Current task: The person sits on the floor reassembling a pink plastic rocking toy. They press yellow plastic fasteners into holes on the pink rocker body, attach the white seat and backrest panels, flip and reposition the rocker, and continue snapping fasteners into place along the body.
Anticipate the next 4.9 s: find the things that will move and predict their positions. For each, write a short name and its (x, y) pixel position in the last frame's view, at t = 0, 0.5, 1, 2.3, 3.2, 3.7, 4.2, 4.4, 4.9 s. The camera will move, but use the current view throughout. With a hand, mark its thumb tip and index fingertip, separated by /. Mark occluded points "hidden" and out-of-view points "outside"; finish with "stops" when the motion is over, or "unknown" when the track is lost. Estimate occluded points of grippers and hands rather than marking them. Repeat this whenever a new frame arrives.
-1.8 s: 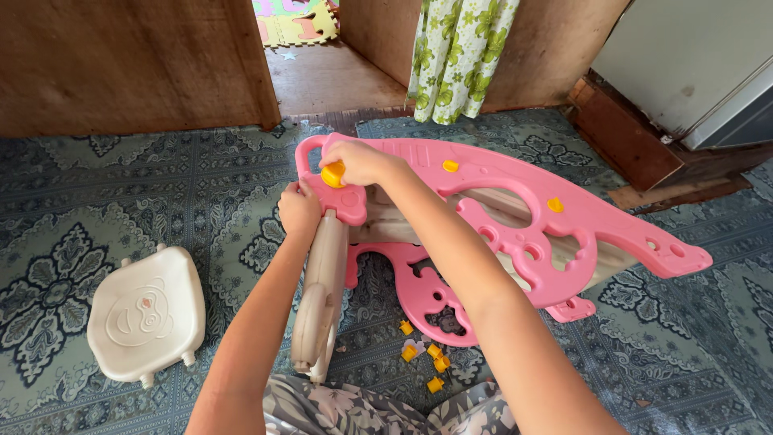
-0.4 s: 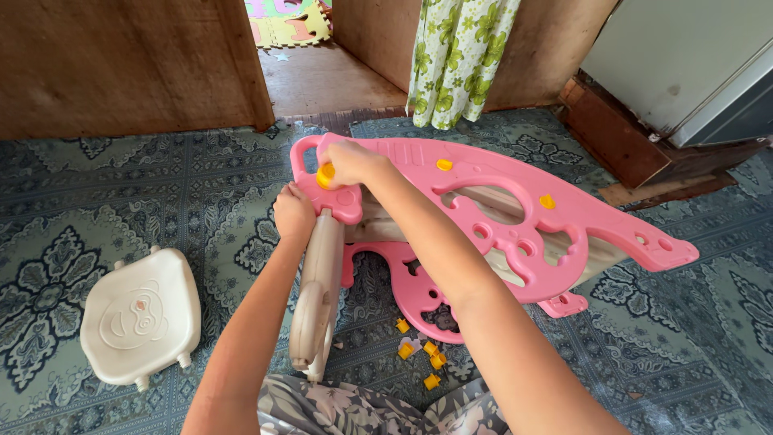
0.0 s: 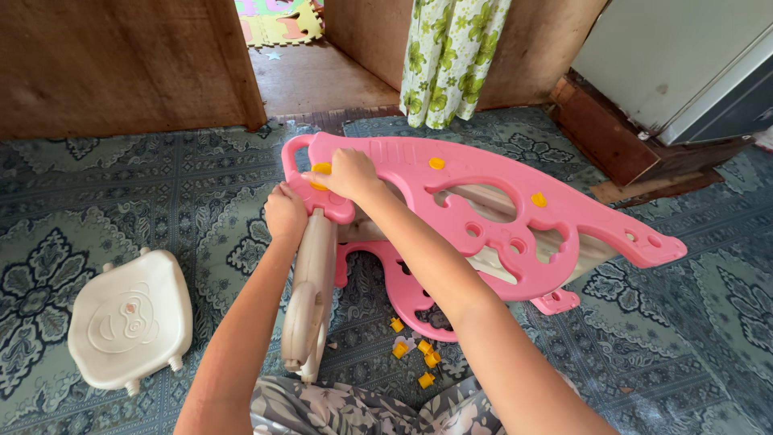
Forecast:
right hand: (310, 181)/(339, 173) (309, 182)/(329, 167) (314, 187)/(331, 167) (315, 188)/(331, 170) (317, 191)/(320, 160) (315, 186)/(322, 167) (315, 188)/(321, 169) (314, 185)/(322, 167) (322, 194)/(315, 152)

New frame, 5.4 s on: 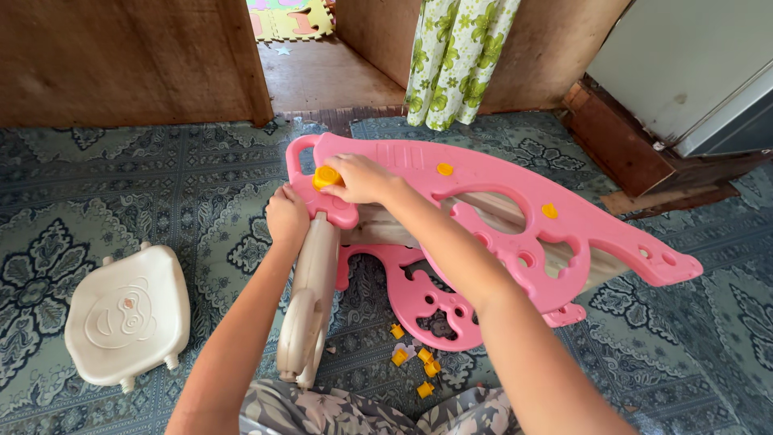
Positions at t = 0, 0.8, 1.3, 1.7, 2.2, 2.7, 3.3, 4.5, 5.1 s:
pink plastic rocker with white backrest: (475, 226) (473, 227) (475, 231) (466, 236) (470, 242) (468, 234) (466, 222) (423, 227) (408, 254)
large yellow screw knob: (325, 178) (322, 175) (326, 185) (344, 194) (344, 194) (344, 194) (344, 194) (344, 194) hidden
left hand: (289, 184)/(291, 190) (289, 185)/(293, 192) (290, 185)/(294, 194) (313, 201)/(289, 193) (327, 275)/(292, 241) (297, 188)/(310, 214) (307, 228)/(287, 230) (263, 213)/(245, 212) (258, 184)/(241, 188)
right hand: (327, 192)/(332, 172) (312, 181)/(328, 166) (320, 182)/(327, 168) (463, 231)/(471, 200) (502, 320)/(494, 252) (510, 262)/(487, 218) (512, 181)/(520, 147) (486, 281)/(486, 288) (490, 275)/(494, 286)

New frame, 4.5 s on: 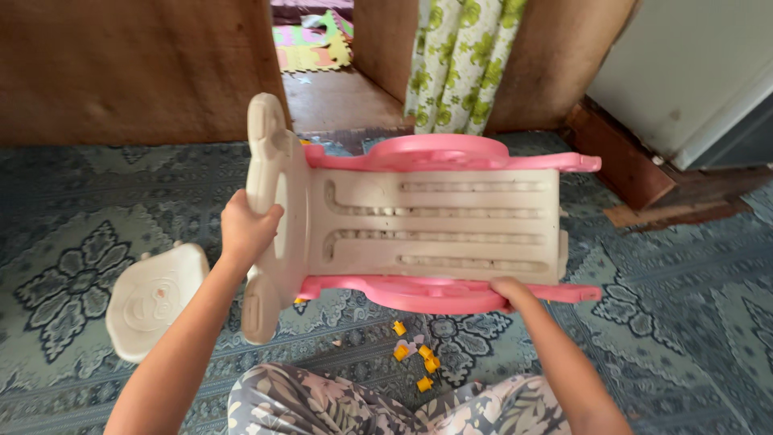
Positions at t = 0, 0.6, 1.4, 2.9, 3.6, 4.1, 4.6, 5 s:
pink plastic rocker with white backrest: (417, 224) (403, 248) (405, 258) (404, 253) (421, 272) stops
white plastic seat panel: (155, 300) (155, 300) (155, 300) (135, 258) (393, 143) (447, 176) (442, 184) (432, 161)
left hand: (277, 206)/(262, 206) (274, 184)/(260, 188) (279, 176)/(259, 172) (154, 281)/(157, 291) (340, 175)/(331, 174) (385, 198)/(387, 202) (387, 197)/(383, 196) (385, 200)/(398, 201)
right hand: (485, 285)/(485, 292) (488, 278)/(492, 290) (482, 282)/(491, 290) (444, 267)/(449, 265) (492, 172)/(456, 174) (499, 197)/(491, 191) (494, 163)/(489, 155) (478, 159)/(464, 136)

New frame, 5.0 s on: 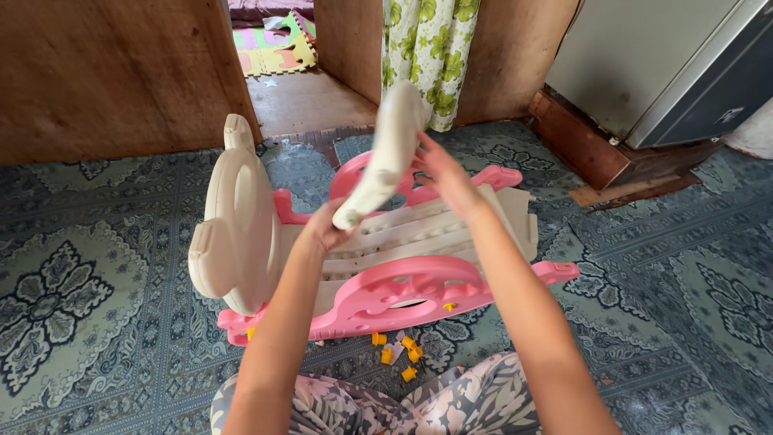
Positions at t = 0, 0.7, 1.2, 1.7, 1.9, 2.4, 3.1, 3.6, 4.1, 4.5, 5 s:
pink plastic rocker with white backrest: (386, 256) (386, 256) (382, 262) (379, 269) (379, 269) (373, 273) (382, 264) (376, 264) (374, 257) (374, 266) (374, 268)
white plastic seat panel: (386, 155) (390, 175) (438, 191) (418, 229) (411, 226) (411, 221) (406, 210) (402, 210) (395, 211) (393, 217) (391, 219)
left hand: (350, 195)/(363, 196) (352, 197)/(347, 188) (388, 292)/(387, 275) (368, 300)/(375, 284) (348, 246)/(344, 253) (354, 201)/(339, 180) (362, 180)/(362, 162) (373, 180)/(366, 158) (368, 226)/(354, 255) (417, 290)/(390, 276) (393, 273)/(387, 286)
right hand: (429, 150)/(418, 129) (435, 167)/(427, 161) (487, 182)/(478, 178) (460, 213)/(454, 211) (453, 212)/(445, 212) (450, 206)/(448, 203) (443, 203)/(443, 199) (435, 201)/(436, 199) (430, 208)/(433, 200) (426, 213)/(431, 197) (425, 216)/(432, 197)

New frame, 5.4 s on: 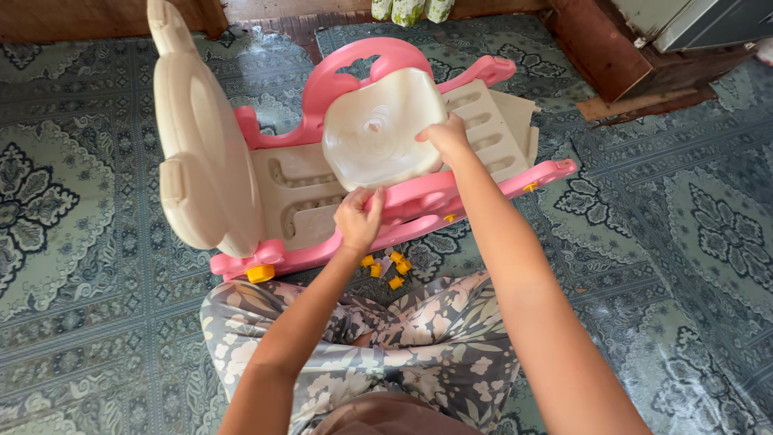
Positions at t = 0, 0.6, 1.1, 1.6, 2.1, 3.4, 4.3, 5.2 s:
pink plastic rocker with white backrest: (362, 181) (357, 177) (355, 175) (357, 177) (358, 178) (369, 185) (369, 202) (365, 155)
left hand: (382, 187)/(378, 196) (398, 207)/(378, 201) (399, 205)/(380, 197) (391, 209)/(374, 196) (355, 205)/(342, 190) (224, 222)/(189, 177) (192, 80)/(144, 60) (203, 64)/(147, 30)
right hand: (419, 135)/(426, 117) (419, 124)/(426, 109) (420, 127)/(431, 110) (421, 140)/(436, 119) (448, 149)/(445, 127) (445, 206)/(459, 190) (450, 126)/(456, 136) (442, 33)/(443, 53)

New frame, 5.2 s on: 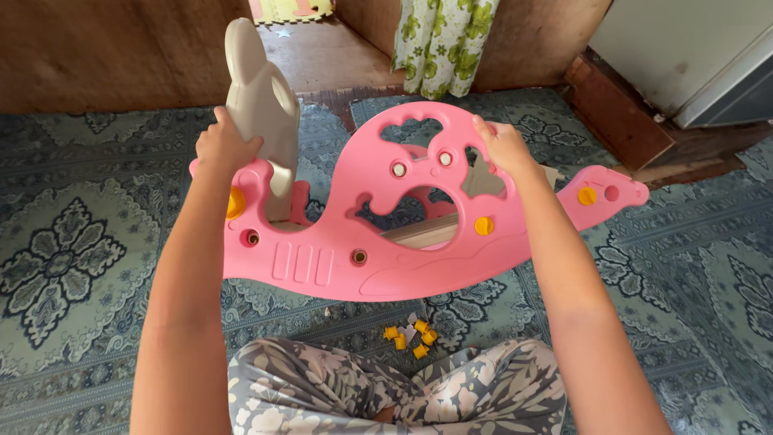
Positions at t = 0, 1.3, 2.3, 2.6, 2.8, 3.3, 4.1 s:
pink plastic rocker with white backrest: (399, 224) (408, 230) (408, 235) (408, 240) (404, 239) stops
left hand: (261, 143)/(219, 116) (395, 168)/(385, 135) (410, 215)/(387, 154) (410, 218)/(385, 156) (413, 212)/(373, 157) (414, 212)/(368, 157) (413, 208)/(368, 153)
right hand: (474, 120)/(475, 135) (470, 157)/(481, 139) (446, 194)/(453, 167) (446, 196)/(452, 168) (468, 224)/(464, 213) (406, 345)/(402, 336) (395, 354)/(393, 333)

